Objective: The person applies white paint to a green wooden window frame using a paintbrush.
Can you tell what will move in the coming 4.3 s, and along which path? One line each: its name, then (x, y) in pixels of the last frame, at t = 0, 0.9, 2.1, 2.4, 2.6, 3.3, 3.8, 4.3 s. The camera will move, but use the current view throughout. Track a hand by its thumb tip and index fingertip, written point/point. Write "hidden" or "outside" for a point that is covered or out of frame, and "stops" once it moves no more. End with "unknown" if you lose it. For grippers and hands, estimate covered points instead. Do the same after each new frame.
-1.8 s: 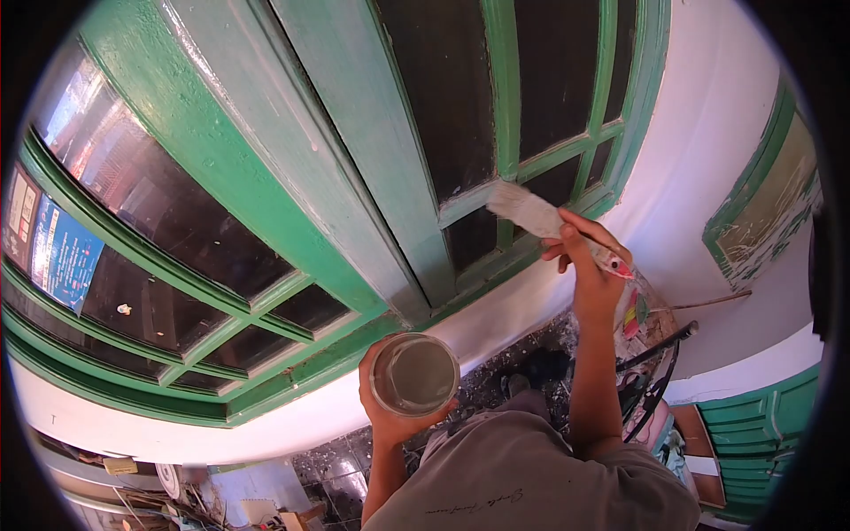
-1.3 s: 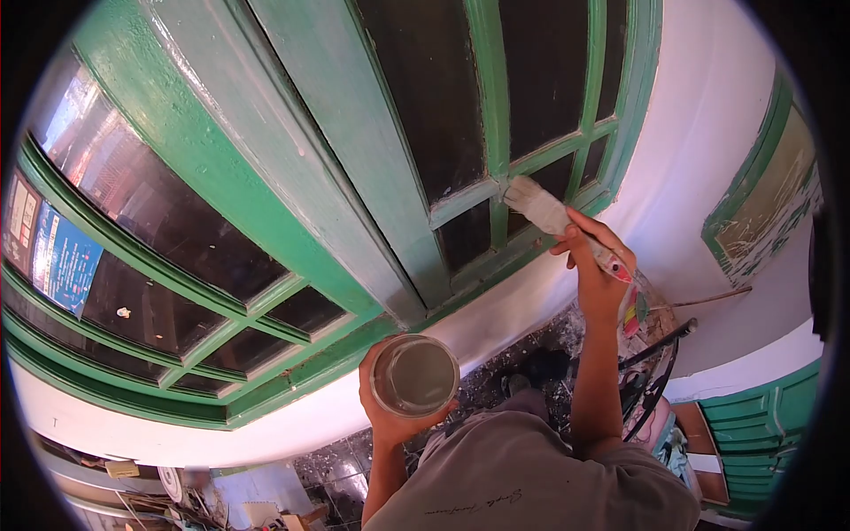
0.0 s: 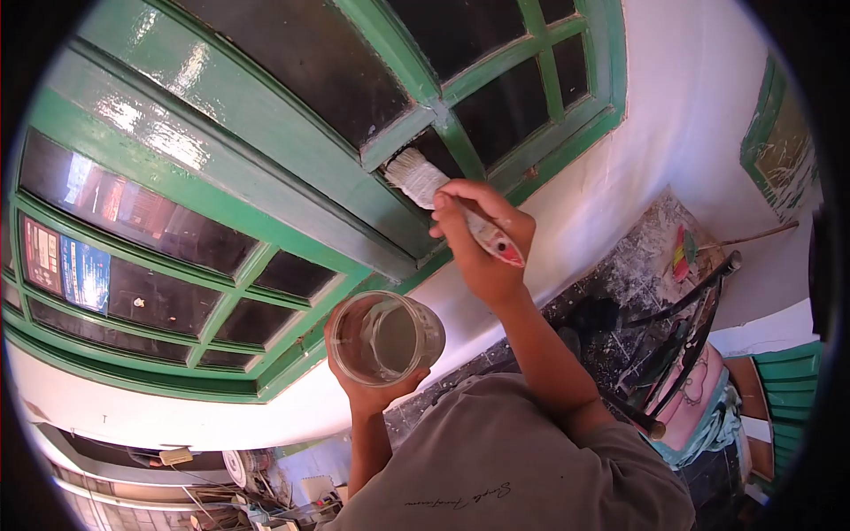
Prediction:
paintbrush with red-tipped handle: (452, 206) (458, 188) (476, 169) (430, 208) (459, 175) (518, 132) (489, 97) outside
clear plastic paint cup: (385, 339) (379, 335) (378, 332) (376, 334) (374, 334) (378, 328) (389, 306) (401, 270)
left hand: (430, 368)/(376, 304) (424, 364)/(361, 301) (422, 364)/(374, 300) (424, 363)/(349, 296) (417, 365)/(365, 301) (422, 361)/(372, 294) (437, 344)/(363, 268) (454, 306)/(375, 233)
right hand: (440, 198)/(443, 190) (449, 187)/(447, 177) (470, 164)/(472, 149) (424, 207)/(422, 179) (455, 177)/(457, 150) (513, 134)/(517, 113) (481, 102)/(485, 68) outside

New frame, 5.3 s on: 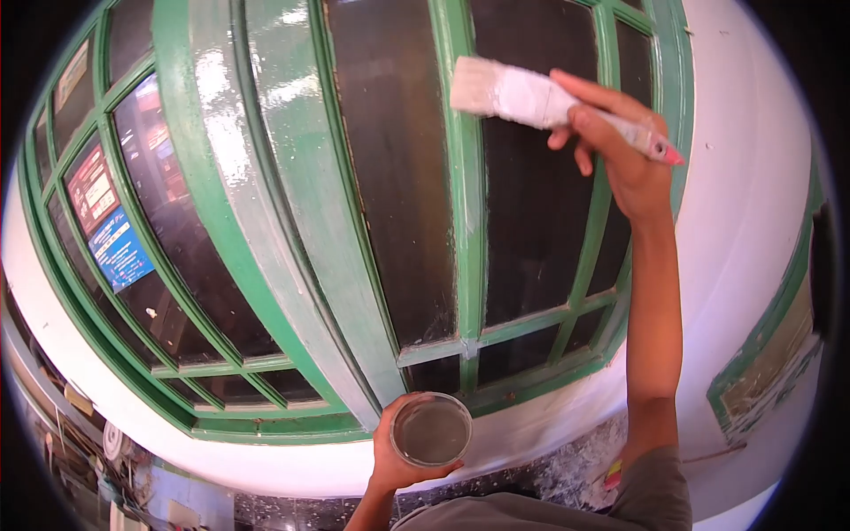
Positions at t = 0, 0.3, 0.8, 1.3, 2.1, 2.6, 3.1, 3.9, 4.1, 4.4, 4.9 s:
paintbrush with red-tipped handle: (564, 109) (588, 183) (592, 108) (579, 66) (559, 4) (574, 72) (528, 440) (524, 444) (536, 439) (541, 427) (531, 419)
clear plastic paint cup: (430, 430) (438, 427) (452, 427) (428, 445) (422, 429) (430, 426) (449, 438) (471, 450) (462, 441) (455, 436) (447, 427)
left hand: (462, 463)/(419, 397) (470, 460)/(425, 394) (489, 460)/(432, 393) (469, 478)/(412, 409) (458, 467)/(409, 393) (466, 465)/(414, 387) (475, 466)/(431, 402) (485, 471)/(453, 417) (481, 469)/(441, 412) (476, 463)/(434, 406) (474, 456)/(426, 397)
right hand: (579, 121)/(552, 85) (591, 175)/(563, 142) (596, 97)/(558, 76) (580, 40)/(546, 26) outside (578, 57)/(544, 46) (524, 454)/(512, 434) (520, 453)/(520, 436) (541, 452)/(541, 430) (546, 436)/(543, 413) (539, 426)/(536, 405)

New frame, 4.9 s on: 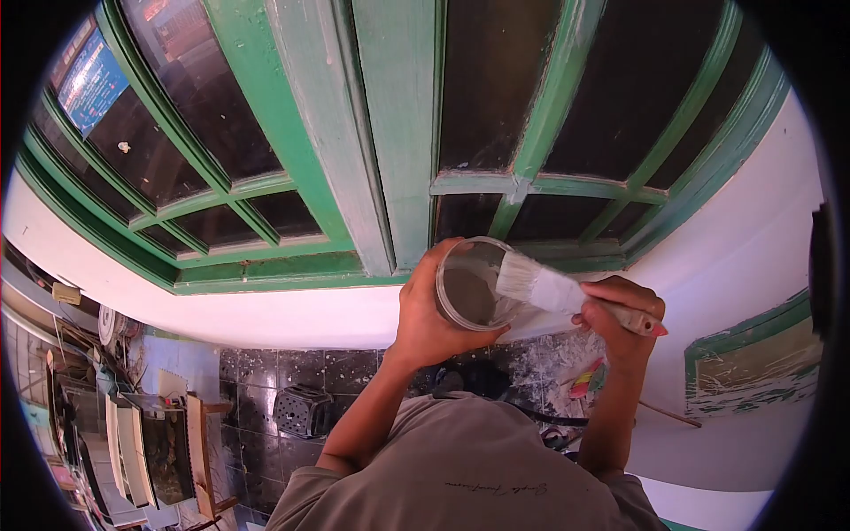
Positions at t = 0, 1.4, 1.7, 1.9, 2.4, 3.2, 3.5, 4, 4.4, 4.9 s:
paintbrush with red-tipped handle: (579, 297) (610, 224) (622, 218) (636, 200) (644, 195) hidden hidden hidden hidden hidden
clear plastic paint cup: (478, 283) (503, 238) (508, 234) (512, 232) (518, 218) (517, 215) hidden hidden hidden hidden
left hand: (501, 326)/(460, 240) (534, 295)/(489, 197) (538, 294)/(494, 190) (543, 291)/(496, 178) (550, 287)/(504, 160) (549, 291)/(497, 152) unknown
right hand: (587, 309)/(588, 281) (603, 231)/(596, 210) (613, 219)/(612, 201) (631, 198)/(627, 183) (644, 189)/(644, 181) unknown

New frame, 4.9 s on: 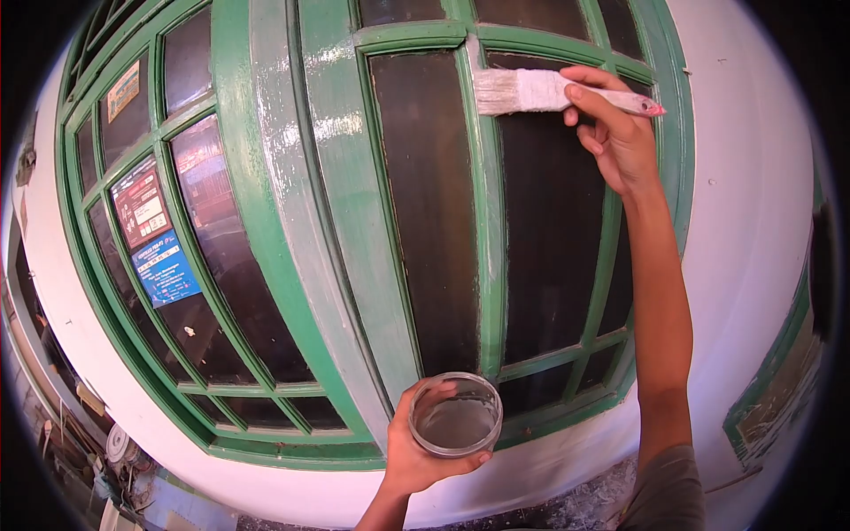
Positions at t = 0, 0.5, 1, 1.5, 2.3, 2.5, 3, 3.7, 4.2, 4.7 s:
paintbrush with red-tipped handle: (567, 92) (571, 98) (580, 135) (580, 229) (558, 334) (572, 333) (561, 360) (548, 390) (543, 426) (556, 424)
clear plastic paint cup: hidden (459, 414) (461, 413) (449, 423) (436, 430) (436, 428) (432, 434) (436, 439) (453, 448) (451, 449)
right hand: (575, 90)/(563, 72) (579, 102)/(567, 82) (586, 140)/(574, 118) (581, 233)/(572, 210) (557, 341)/(554, 325) (566, 341)/(563, 324) (557, 367)/(553, 353) (545, 395)/(543, 383) (552, 423)/(547, 411) (557, 422)/(555, 412)

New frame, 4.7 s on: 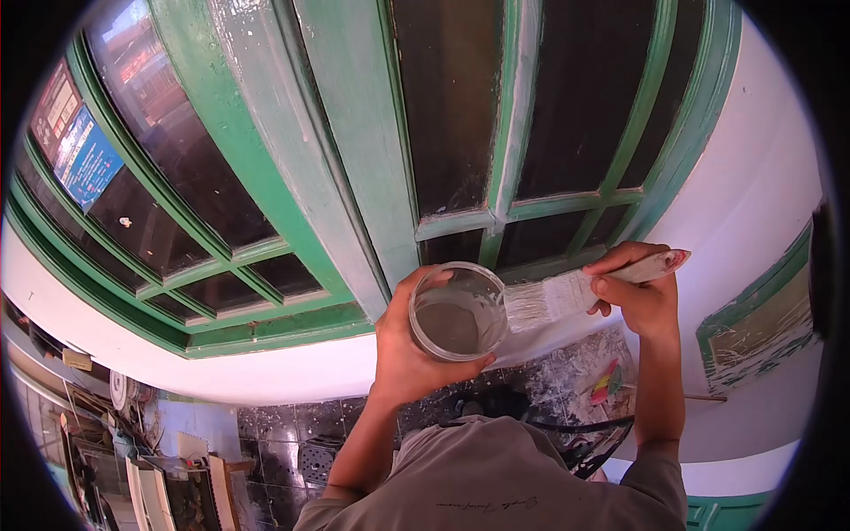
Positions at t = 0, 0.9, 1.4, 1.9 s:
paintbrush with red-tipped handle: (592, 285) (587, 313) (668, 245) hidden
clear plastic paint cup: (458, 311) (444, 304) (445, 299) (438, 295)
left hand: (487, 357)/(439, 267) (477, 355)/(429, 261) (479, 347)/(426, 255) (480, 347)/(420, 253)
right hand: (594, 283)/(591, 270) (586, 343)/(588, 332) (664, 262)/(677, 234) unknown

